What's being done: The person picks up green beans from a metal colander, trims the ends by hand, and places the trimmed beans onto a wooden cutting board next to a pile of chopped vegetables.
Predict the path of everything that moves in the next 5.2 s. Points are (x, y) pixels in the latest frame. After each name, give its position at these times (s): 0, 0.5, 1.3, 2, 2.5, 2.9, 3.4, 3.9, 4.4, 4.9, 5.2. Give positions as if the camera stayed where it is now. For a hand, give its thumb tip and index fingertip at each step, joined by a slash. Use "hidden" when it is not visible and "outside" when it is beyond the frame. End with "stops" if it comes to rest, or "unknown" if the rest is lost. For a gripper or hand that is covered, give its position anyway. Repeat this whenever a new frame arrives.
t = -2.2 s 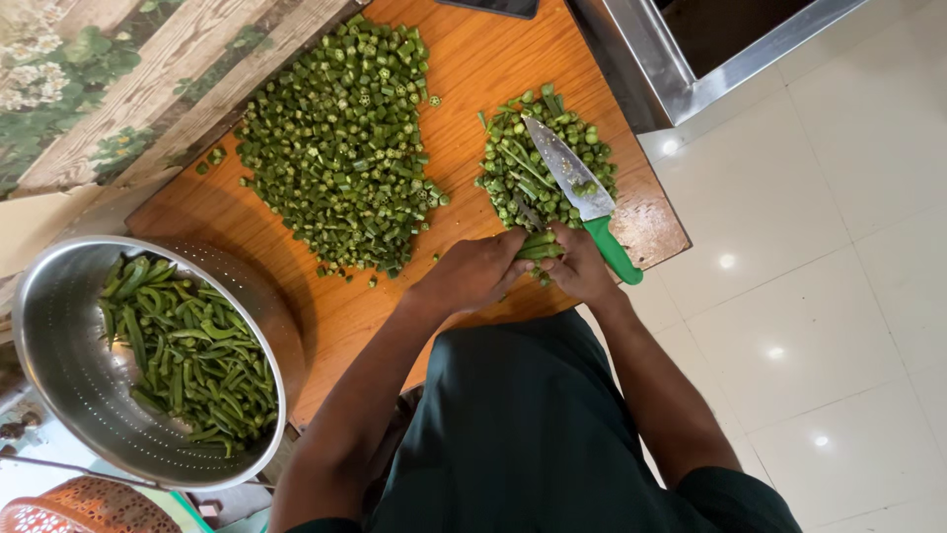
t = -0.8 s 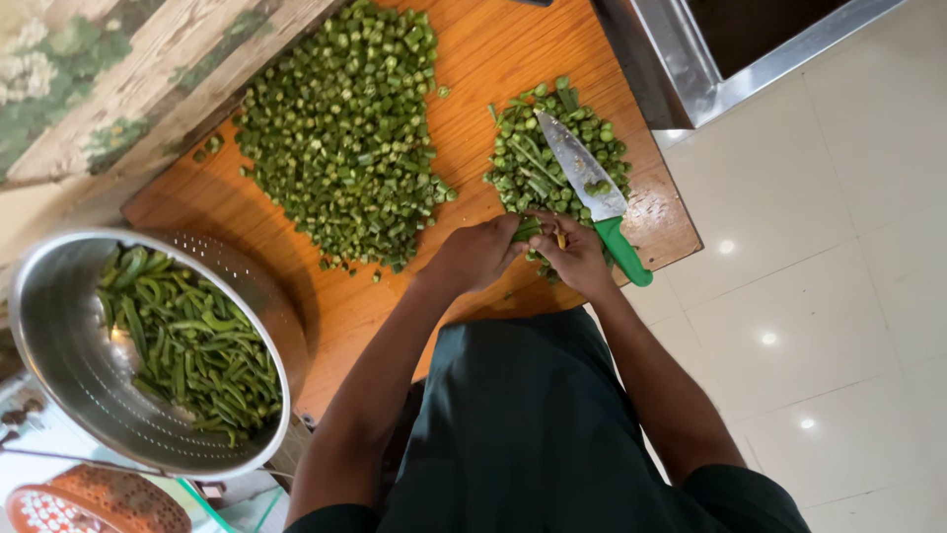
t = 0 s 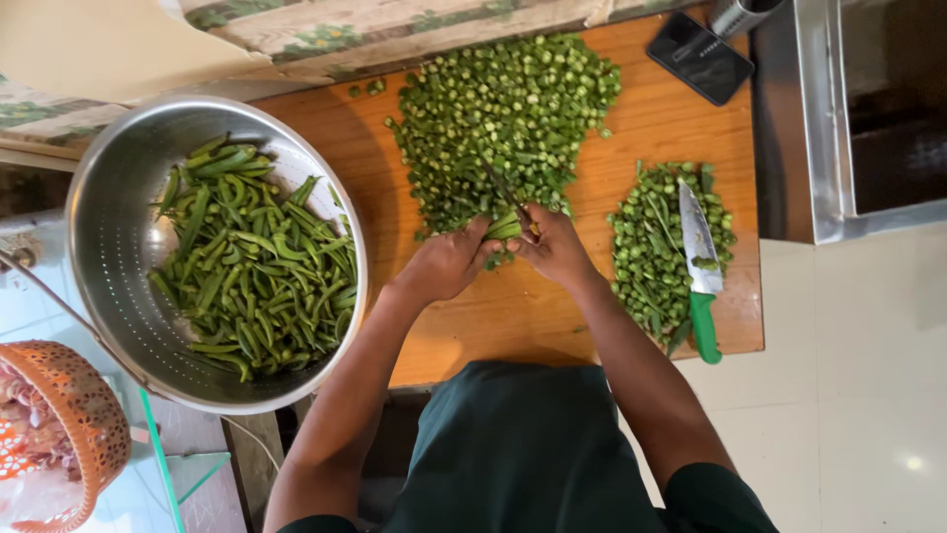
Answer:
small thin-bladed knife: (511, 201) (497, 151) (505, 137) (528, 139) (523, 136) (518, 137) (511, 139) (505, 140) (514, 150) (523, 160) (571, 200)
bunch of green okra pods: (502, 227) (481, 162) (488, 145) (484, 136) (488, 139) (495, 145) (490, 147) (494, 152) (489, 153) (493, 151) hidden
left hand: (493, 248)/(484, 223) (478, 169)/(466, 165) (487, 149)/(476, 146) (477, 145)/(477, 121) (471, 150)/(472, 136) (477, 151)/(481, 141) (479, 149)/(481, 139) (483, 155)/(490, 149) (483, 156)/(487, 148) (486, 157)/(487, 139) (507, 187)/(514, 171)
right hand: (502, 243)/(519, 228) (495, 163)/(504, 192) (505, 145)/(507, 174) (499, 143)/(499, 135) (501, 142)/(498, 130) (501, 148)/(497, 154) (505, 150)/(513, 184) (498, 151)/(493, 165) (500, 155)/(503, 187) (502, 161)/(504, 160) (556, 207)/(559, 203)

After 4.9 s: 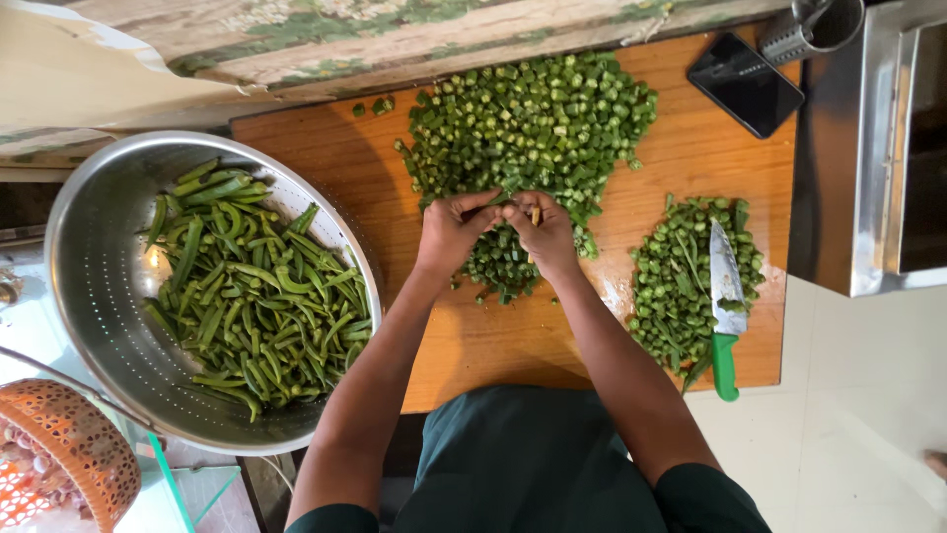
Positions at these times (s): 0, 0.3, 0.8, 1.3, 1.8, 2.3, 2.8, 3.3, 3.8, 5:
small thin-bladed knife: (533, 207) (583, 250) (587, 257) (591, 264) (595, 271) (614, 322) (578, 375) (504, 307) (611, 361) hidden
green okra pod: hidden hidden hidden hidden hidden hidden (218, 167) (141, 240) (568, 377) (692, 326)
left hand: (495, 210)/(495, 189) (519, 245)/(525, 224) (514, 252)/(518, 242) (497, 208)/(493, 204) (560, 321)/(556, 305) (273, 295)/(256, 285) (236, 179)/(238, 173) (163, 240)/(172, 240) (571, 402)/(564, 376) (672, 337)/(669, 318)
right hand: (511, 210)/(512, 206) (568, 257)/(570, 251) (561, 254)/(554, 259) (514, 193)/(515, 228) (581, 301)/(586, 293) (598, 342)/(607, 327) (562, 402)/(573, 388) (484, 339)/(494, 317) (593, 372)/(599, 355) (719, 344)/(699, 348)

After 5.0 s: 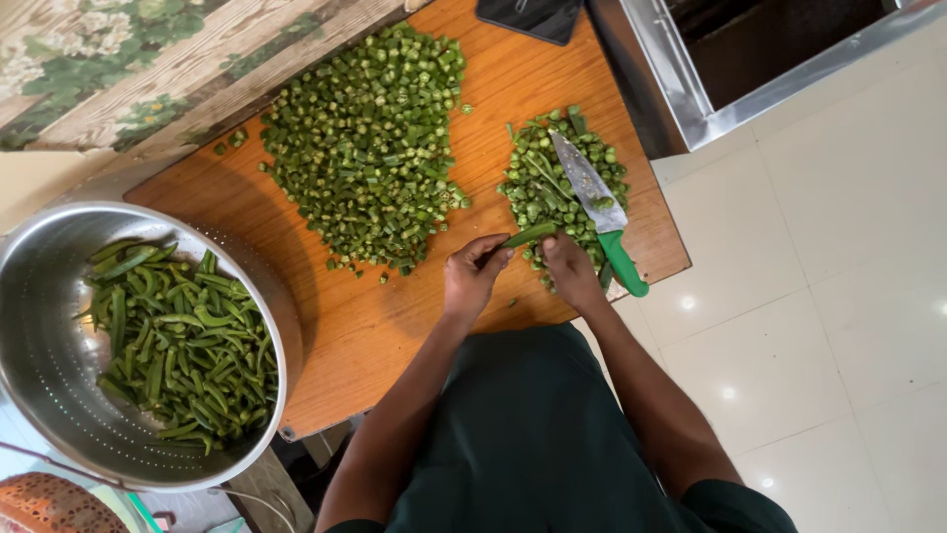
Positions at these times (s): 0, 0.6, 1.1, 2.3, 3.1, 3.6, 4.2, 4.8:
small thin-bladed knife: hidden hidden hidden hidden (517, 223) (478, 323) (438, 311) (450, 327)
green okra pod: (525, 237) (340, 200) (318, 188) (323, 185) hidden hidden hidden hidden
left hand: (509, 251)/(505, 238) (325, 233)/(324, 228) (304, 210)/(304, 205) (317, 192)/(286, 178) (233, 346)/(220, 337) (118, 308)/(95, 297) (109, 378)/(115, 380) (115, 291)/(108, 274)
right hand: (548, 242)/(546, 256) (358, 175)/(388, 200) (335, 159)/(371, 190) (343, 177)/(351, 183) (518, 264)/(528, 248) (468, 348)/(479, 329) (433, 340)/(443, 322) (447, 355)/(456, 336)

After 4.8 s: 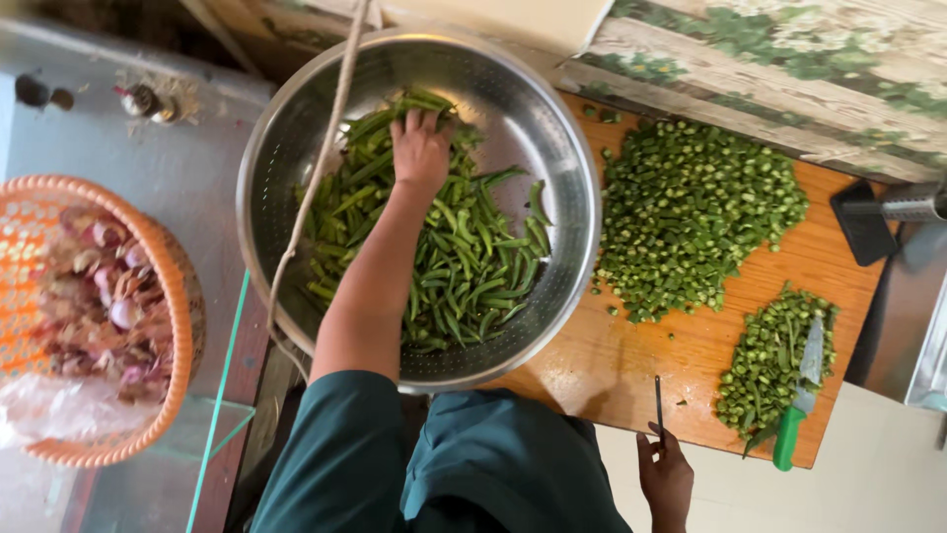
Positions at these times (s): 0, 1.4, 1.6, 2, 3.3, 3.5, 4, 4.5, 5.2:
long green okra pod: hidden (813, 490) (816, 485) (791, 448) (715, 271) stops
left hand: (442, 140)/(451, 121) (838, 514)/(839, 491) (835, 504)/(840, 485) (798, 460)/(800, 443) (693, 282)/(687, 270) (697, 278)/(692, 267) (706, 280)/(700, 269) (709, 275)/(701, 264) (721, 276)/(714, 266)
right hand: (641, 433)/(654, 423) (807, 496)/(780, 511) (809, 494)/(781, 499) (813, 464)/(789, 480) (756, 266)/(732, 297) (751, 263)/(735, 298) (747, 266)/(730, 302) (738, 265)/(723, 302) (737, 270)/(716, 301)

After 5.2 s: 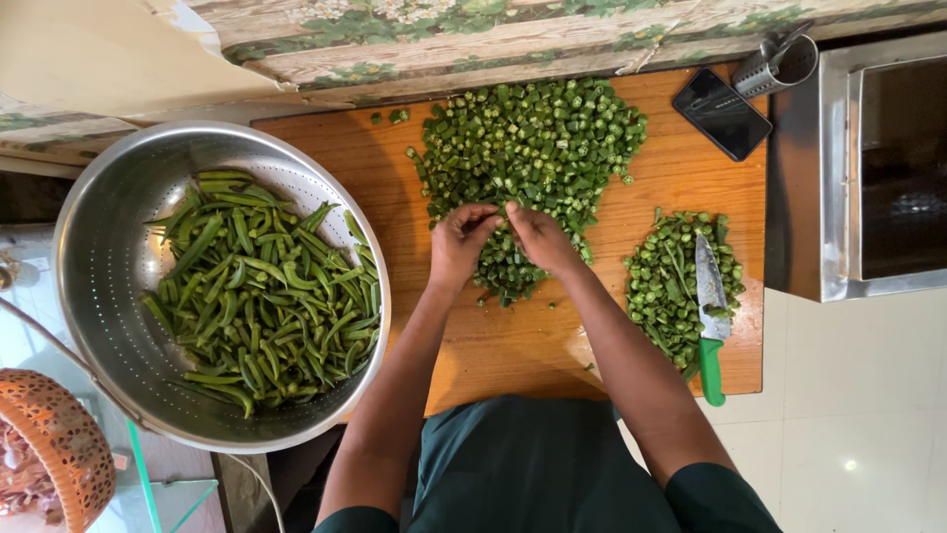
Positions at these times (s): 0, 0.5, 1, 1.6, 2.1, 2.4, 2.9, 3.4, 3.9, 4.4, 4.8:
small thin-bladed knife: hidden hidden hidden (576, 289) (661, 311) (608, 346) (578, 364) (565, 320) (666, 348) hidden hidden
short green okra pod: hidden hidden hidden hidden hidden hidden hidden (452, 322) (659, 379) (712, 363) (699, 337)
left hand: (498, 218)/(493, 209) (485, 220)/(483, 211) (498, 217)/(495, 212) (552, 307)/(540, 284) (419, 338)/(410, 319) (286, 292)/(273, 282) (345, 267)/(338, 265) (452, 334)/(448, 315) (664, 398)/(673, 383) (723, 378)/(729, 363) (696, 337)/(698, 331)
right hand: (514, 205)/(521, 239) (518, 200)/(524, 234) (513, 207)/(515, 238) (556, 301)/(559, 293) (642, 336)/(653, 325) (594, 368)/(604, 356) (565, 391)/(576, 377) (563, 353)/(555, 357) (661, 381)/(650, 392) (726, 371)/(699, 381) (735, 353)/(705, 368)

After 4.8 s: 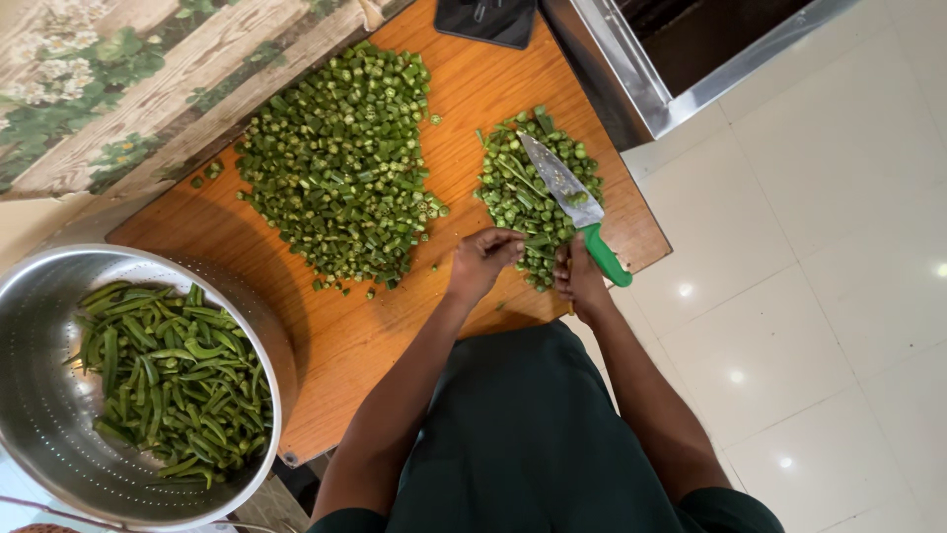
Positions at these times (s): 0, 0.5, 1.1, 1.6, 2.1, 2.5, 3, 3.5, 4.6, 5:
small thin-bladed knife: hidden hidden hidden (362, 199) (425, 255) (528, 275) (487, 321) (453, 330) (467, 265) (561, 250)
short green okra pod: (524, 241) (390, 211) (338, 200) hidden hidden hidden hidden hidden hidden hidden
curved green okra pod: hidden hidden hidden hidden hidden hidden hidden hidden (457, 305) (546, 272)
left hand: (518, 243)/(522, 236) (380, 215)/(384, 207) (333, 205)/(333, 204) (351, 246)/(350, 241) (417, 295)/(423, 288) (233, 337)/(234, 333) (195, 285)/(193, 291) (254, 376)/(245, 372) (446, 321)/(437, 307) (536, 291)/(529, 278)
right hand: (577, 236)/(563, 263) (406, 194)/(431, 221) (346, 187)/(368, 212) (366, 218)/(378, 201) (432, 289)/(434, 279) (535, 292)/(542, 279) (487, 349)/(490, 335) (458, 352)/(459, 338) (478, 304)/(485, 310) (574, 265)/(566, 285)

